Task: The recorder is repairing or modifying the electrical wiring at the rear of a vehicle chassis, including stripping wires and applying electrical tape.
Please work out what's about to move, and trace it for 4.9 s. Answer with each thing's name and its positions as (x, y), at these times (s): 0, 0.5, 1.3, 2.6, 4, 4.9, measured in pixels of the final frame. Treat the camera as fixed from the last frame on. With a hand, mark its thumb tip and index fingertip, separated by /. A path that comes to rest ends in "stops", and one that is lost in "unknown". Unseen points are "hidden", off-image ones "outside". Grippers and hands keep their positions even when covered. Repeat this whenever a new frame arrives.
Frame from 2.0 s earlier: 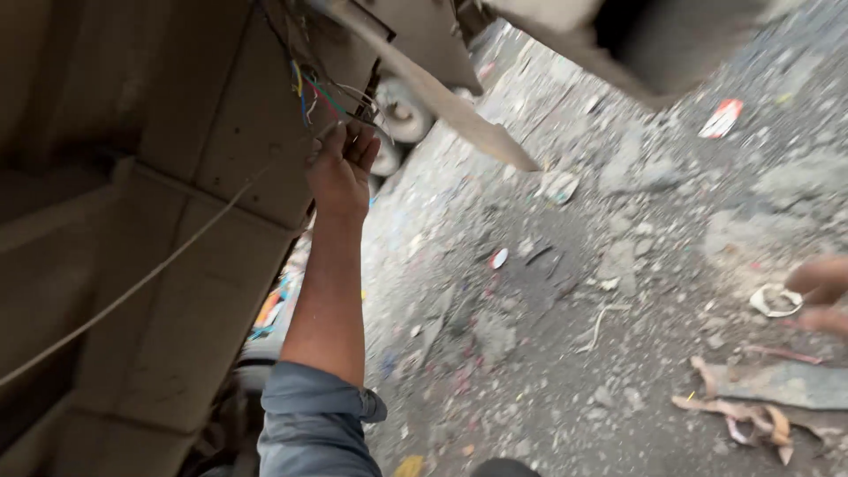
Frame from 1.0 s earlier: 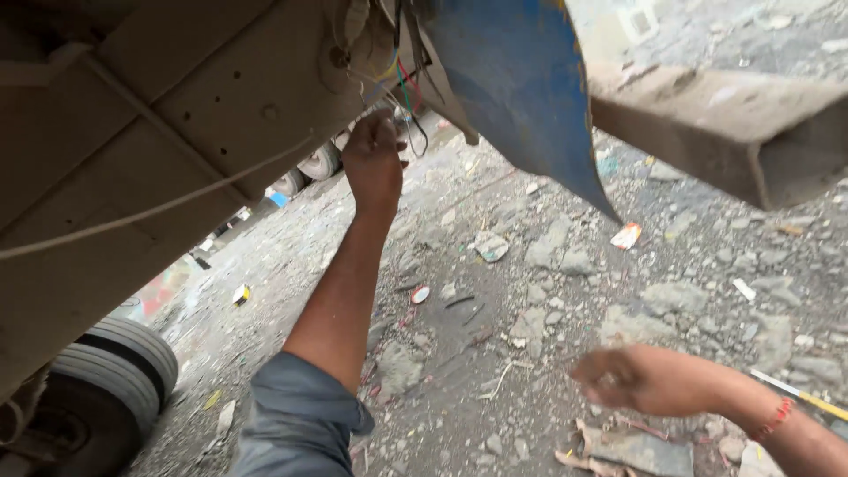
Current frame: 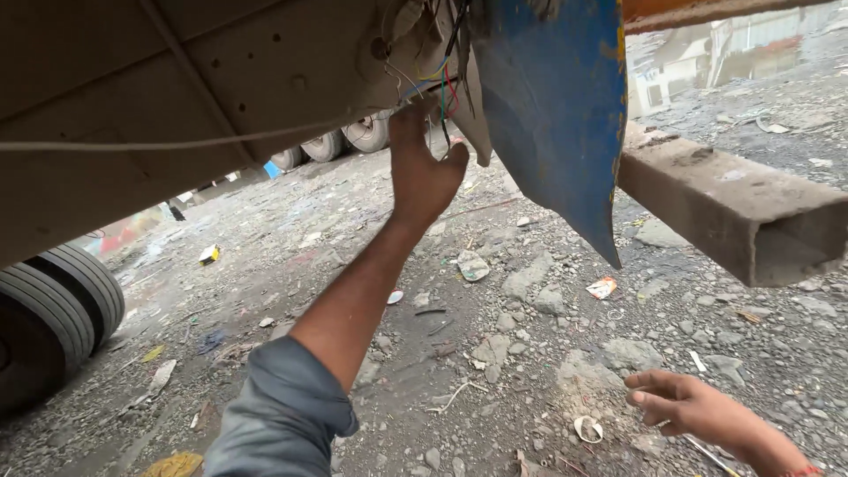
black electrical tape roll: hidden hidden outside outside (442, 331) (491, 198)
bunch of thin colored wires: (432, 87) (437, 79) hidden hidden (597, 123) (584, 141)
left hand: (457, 148)/(436, 97) (465, 102)/(455, 98) (522, 378)/(516, 356) outside (501, 339)/(505, 323) (506, 168)/(508, 164)
right hand: (632, 392)/(631, 389) (631, 396)/(631, 394) (639, 411)/(637, 403) outside (539, 375)/(543, 381) (517, 212)/(516, 205)

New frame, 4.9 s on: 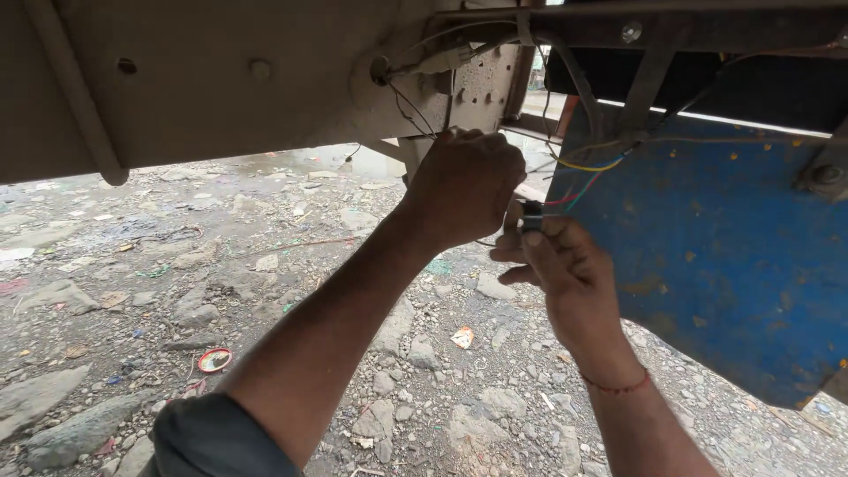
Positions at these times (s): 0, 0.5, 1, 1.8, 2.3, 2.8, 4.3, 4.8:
black electrical tape roll: (531, 217) (524, 230) (517, 199) (512, 202) (502, 201) (490, 226) (504, 188) (518, 142)
bunch of thin colored wires: (570, 172) (566, 175) (563, 165) (560, 159) (564, 153) (556, 160) (555, 149) (551, 141)
left hand: (512, 183)/(511, 179) (506, 176)/(516, 172) (497, 173)/(513, 155) (501, 217)/(492, 179) (490, 192)/(496, 172) (497, 183)/(493, 183) (500, 163)/(500, 169) (494, 182)/(498, 173)
right hand: (534, 237)/(520, 228) (526, 250)/(513, 236) (517, 213)/(511, 202) (516, 211)/(509, 210) (514, 211)/(522, 170) (498, 210)/(497, 211) (509, 207)/(506, 212) (516, 164)/(528, 141)

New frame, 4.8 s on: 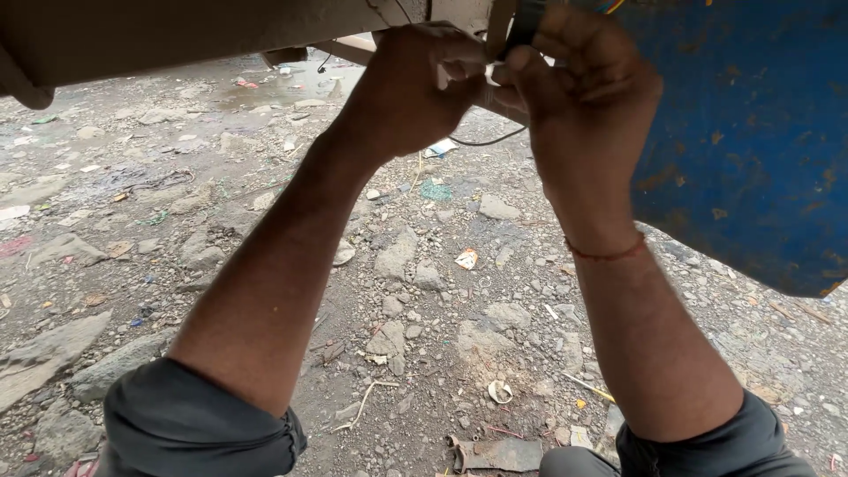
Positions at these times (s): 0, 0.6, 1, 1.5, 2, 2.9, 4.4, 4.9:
black electrical tape roll: (517, 27) (507, 13) (491, 73) (501, 32) (496, 25) (481, 14) (501, 62) (489, 98)
left hand: (490, 84)/(494, 74) (490, 40)/(466, 73) (475, 50)/(463, 57) (474, 63)/(481, 48) (476, 49)/(457, 79) (481, 43)/(468, 68) (485, 57)/(476, 76) (472, 79)/(472, 77)
right hand: (515, 47)/(528, 14) (481, 73)/(503, 19) (492, 90)/(490, 98) (493, 70)/(501, 63) (480, 87)/(495, 54) (513, 85)/(508, 69) (490, 87)/(495, 80) (476, 118)/(477, 113)

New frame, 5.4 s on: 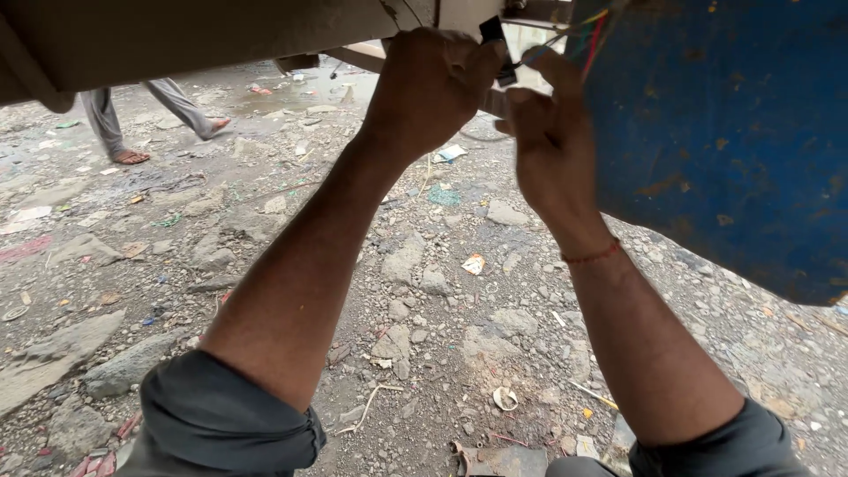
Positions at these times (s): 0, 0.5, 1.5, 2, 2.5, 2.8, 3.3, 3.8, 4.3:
black electrical tape roll: (498, 50) (511, 91) (502, 76) (477, 116) (497, 85) (497, 111) (492, 38) (507, 100) (499, 35)
bunch of thin colored wires: (567, 33) (573, 47) (561, 43) (552, 42) (564, 43) (561, 50) (560, 41) (564, 56) (560, 38)
left hand: (499, 49)/(485, 83) (487, 86)/(491, 93) (474, 79)/(480, 86) (474, 95)/(486, 81) (487, 73)/(476, 94) (472, 89)/(476, 95) (488, 64)/(473, 93) (486, 87)/(481, 95) (500, 80)/(495, 86)
right hand: (525, 97)/(528, 60) (506, 99)/(504, 103) (498, 93)/(495, 99) (488, 110)/(485, 99) (490, 103)/(496, 99) (495, 129)/(493, 137) (511, 106)/(533, 85) (522, 115)/(528, 119) (528, 103)/(542, 100)

